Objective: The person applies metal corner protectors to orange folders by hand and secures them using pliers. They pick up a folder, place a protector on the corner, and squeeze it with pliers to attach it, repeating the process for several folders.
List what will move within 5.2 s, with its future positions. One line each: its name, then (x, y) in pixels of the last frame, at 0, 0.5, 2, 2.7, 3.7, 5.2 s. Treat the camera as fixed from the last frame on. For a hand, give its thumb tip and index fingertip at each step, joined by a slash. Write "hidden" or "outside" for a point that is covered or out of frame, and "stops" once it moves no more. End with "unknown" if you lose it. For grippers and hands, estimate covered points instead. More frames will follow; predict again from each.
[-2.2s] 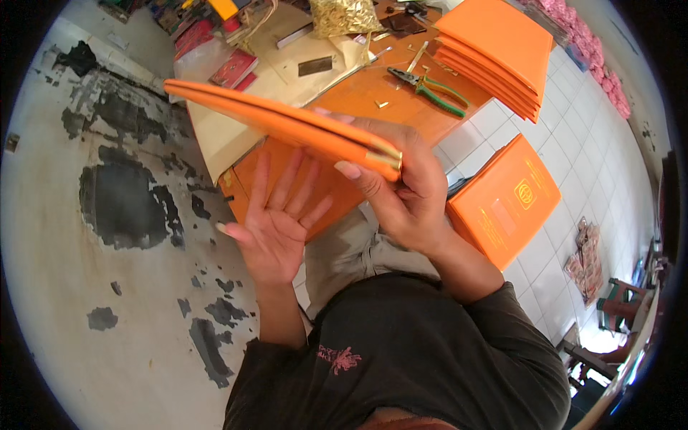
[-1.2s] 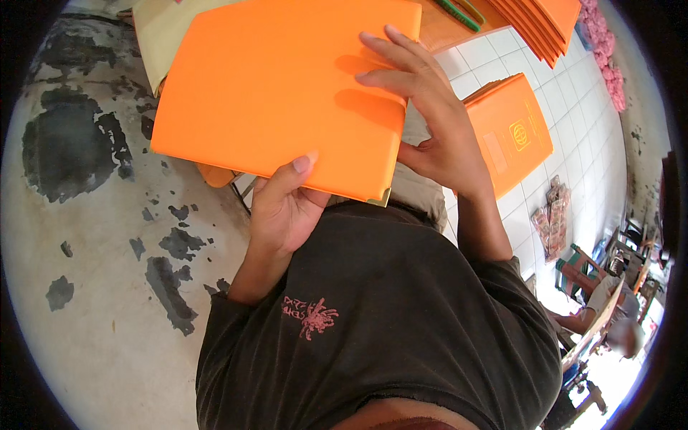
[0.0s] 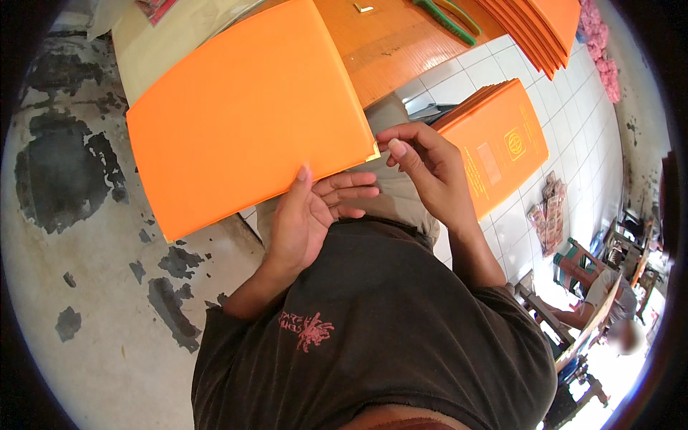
orange folder with gold print: (249, 116) (245, 118) (190, 208) (488, 142) (498, 154) (500, 148)
left hand: (299, 163)/(352, 160) (271, 164)/(302, 144) (221, 60)/(236, 68) (386, 97)/(415, 107) (447, 146)/(448, 112) (452, 143)/(454, 111)
right hand: (390, 147)/(381, 138) (353, 160)/(353, 155) (345, 189)/(317, 175) (516, 228)/(514, 188) (520, 192)/(518, 192) (528, 136)/(550, 137)

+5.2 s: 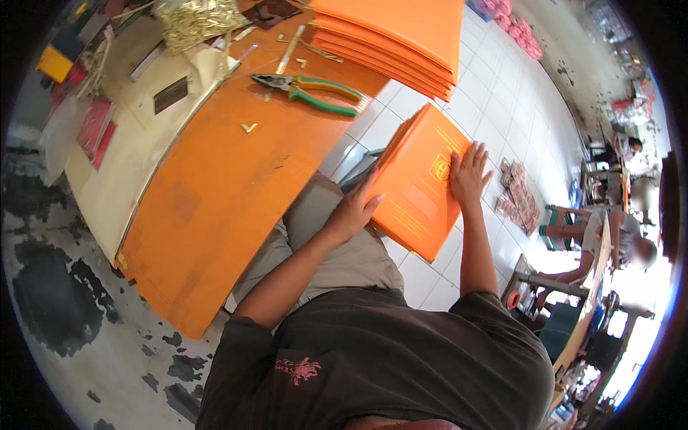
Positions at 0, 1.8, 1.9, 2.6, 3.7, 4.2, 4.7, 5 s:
orange folder with gold print: (398, 21) (398, 21) (398, 21) outside outside outside (387, 4) (387, 5)
left hand: (383, 197)/(375, 166) (378, 193)/(373, 170) (379, 193)/(373, 171) (369, 191)/(367, 175) (377, 189)/(370, 175) stops
right hand: (456, 153)/(479, 142) (390, 20)/outside (383, 25)/outside (367, 44)/(390, 2) (369, 44)/(388, 7) (372, 43)/(390, 10) (378, 39)/(390, 12) (379, 38)/(389, 11)

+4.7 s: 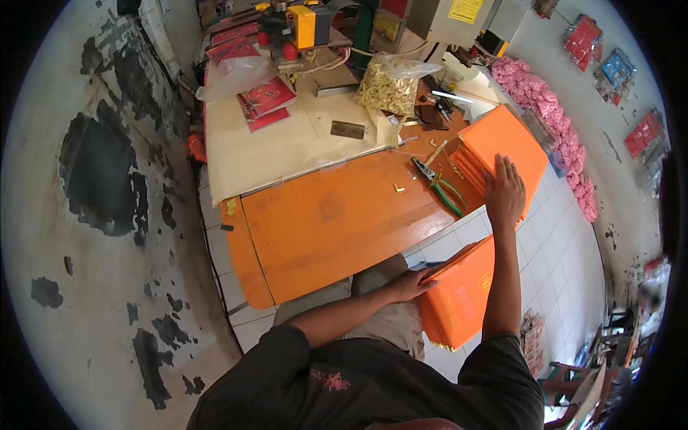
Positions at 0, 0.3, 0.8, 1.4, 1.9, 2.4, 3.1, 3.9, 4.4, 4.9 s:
orange folder with gold print: (505, 150) (505, 151) (505, 151) (508, 153) (507, 169) (508, 168) (536, 155) (434, 156) (333, 222) (306, 223)
left hand: (439, 283)/(436, 270) (440, 282)/(437, 268) (436, 283)/(433, 269) (435, 284)/(431, 269) (434, 284)/(430, 267) (435, 283)/(431, 270) (433, 284)/(426, 259) (379, 271)/(369, 226) (274, 248)/(259, 222) (239, 199)/(242, 184)
right hand: (489, 172)/(503, 155) (490, 172)/(503, 155) (488, 170)/(503, 155) (487, 177)/(501, 158) (492, 212)/(504, 191) (493, 204)/(502, 178) (545, 216)/(552, 207) (509, 236)/(493, 215) (390, 278)/(383, 256) (336, 286)/(314, 290)

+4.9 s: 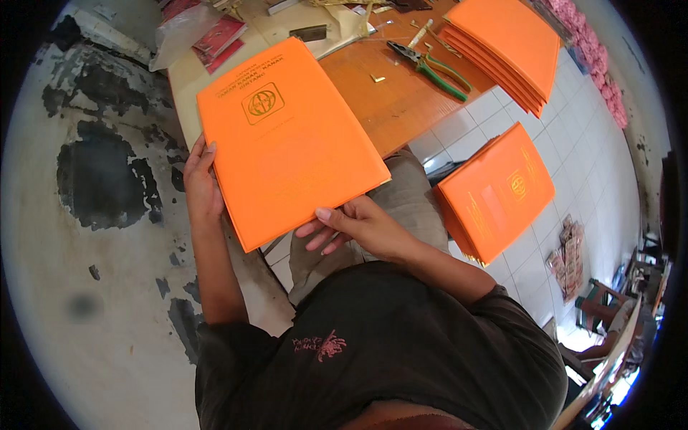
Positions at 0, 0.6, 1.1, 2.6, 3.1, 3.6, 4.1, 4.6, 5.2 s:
gold metal corner protector: (377, 78) (377, 78) (377, 78) (385, 85) (381, 98) (373, 121) stops
left hand: (213, 144)/(215, 128) (198, 155)/(194, 148) (315, 131)/(321, 112) (365, 146)/(362, 139) (362, 146)/(364, 128) (366, 152)/(368, 130) (366, 154)/(369, 129) (366, 154)/(366, 131) (364, 153)/(363, 131)
right hand: (320, 207)/(304, 215) (319, 212)/(311, 230) (380, 91)/(384, 82) (391, 88)/(389, 77) (388, 97)/(384, 92) (384, 120)/(379, 114) (384, 109)/(382, 107) (386, 105)/(384, 109) (389, 97)/(384, 111)

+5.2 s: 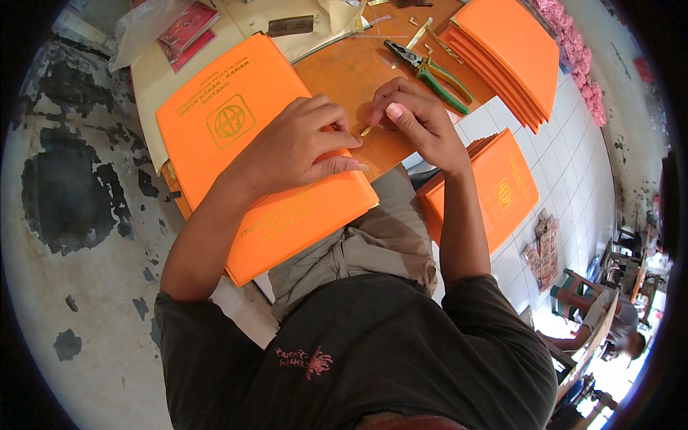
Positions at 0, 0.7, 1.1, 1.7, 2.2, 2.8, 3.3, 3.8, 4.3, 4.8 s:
left hand: (355, 172)/(353, 145) (355, 173)/(354, 144) (355, 173)/(353, 145) (355, 173)/(354, 145) (357, 172)/(356, 134) (357, 174)/(356, 139) (356, 172)/(354, 138) (350, 161)/(348, 144) (347, 154)/(342, 146) (348, 154)/(342, 146)
right hand: (387, 109)/(377, 121) (393, 105)/(371, 109) (384, 114)/(376, 120) (386, 109)/(373, 112) (389, 110)/(371, 110) (392, 109)/(376, 117) (372, 121)/(362, 110) (372, 132)/(365, 118) (373, 128)/(369, 120) (396, 127)/(378, 123)

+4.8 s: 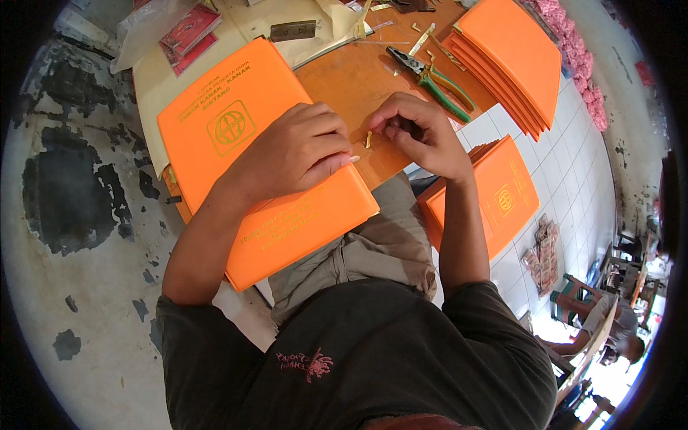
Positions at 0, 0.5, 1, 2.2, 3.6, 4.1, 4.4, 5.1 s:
gold metal corner protector: (369, 139) (377, 143) (365, 144) (380, 112) (394, 103) (391, 194) (379, 207) (379, 206)
left hand: (349, 162)/(343, 154) (351, 162)/(344, 154) (350, 162)/(344, 153) (343, 153)/(337, 148) (355, 185)/(352, 168) (356, 192)/(356, 168) (357, 192)/(356, 169) (362, 230)/(376, 195)
right hand: (398, 135)/(379, 130) (391, 138)/(375, 130) (376, 148)/(372, 137) (384, 118)/(385, 110) (402, 105)/(403, 93) (398, 192)/(396, 182) (386, 207)/(384, 196) (382, 215)/(386, 204)

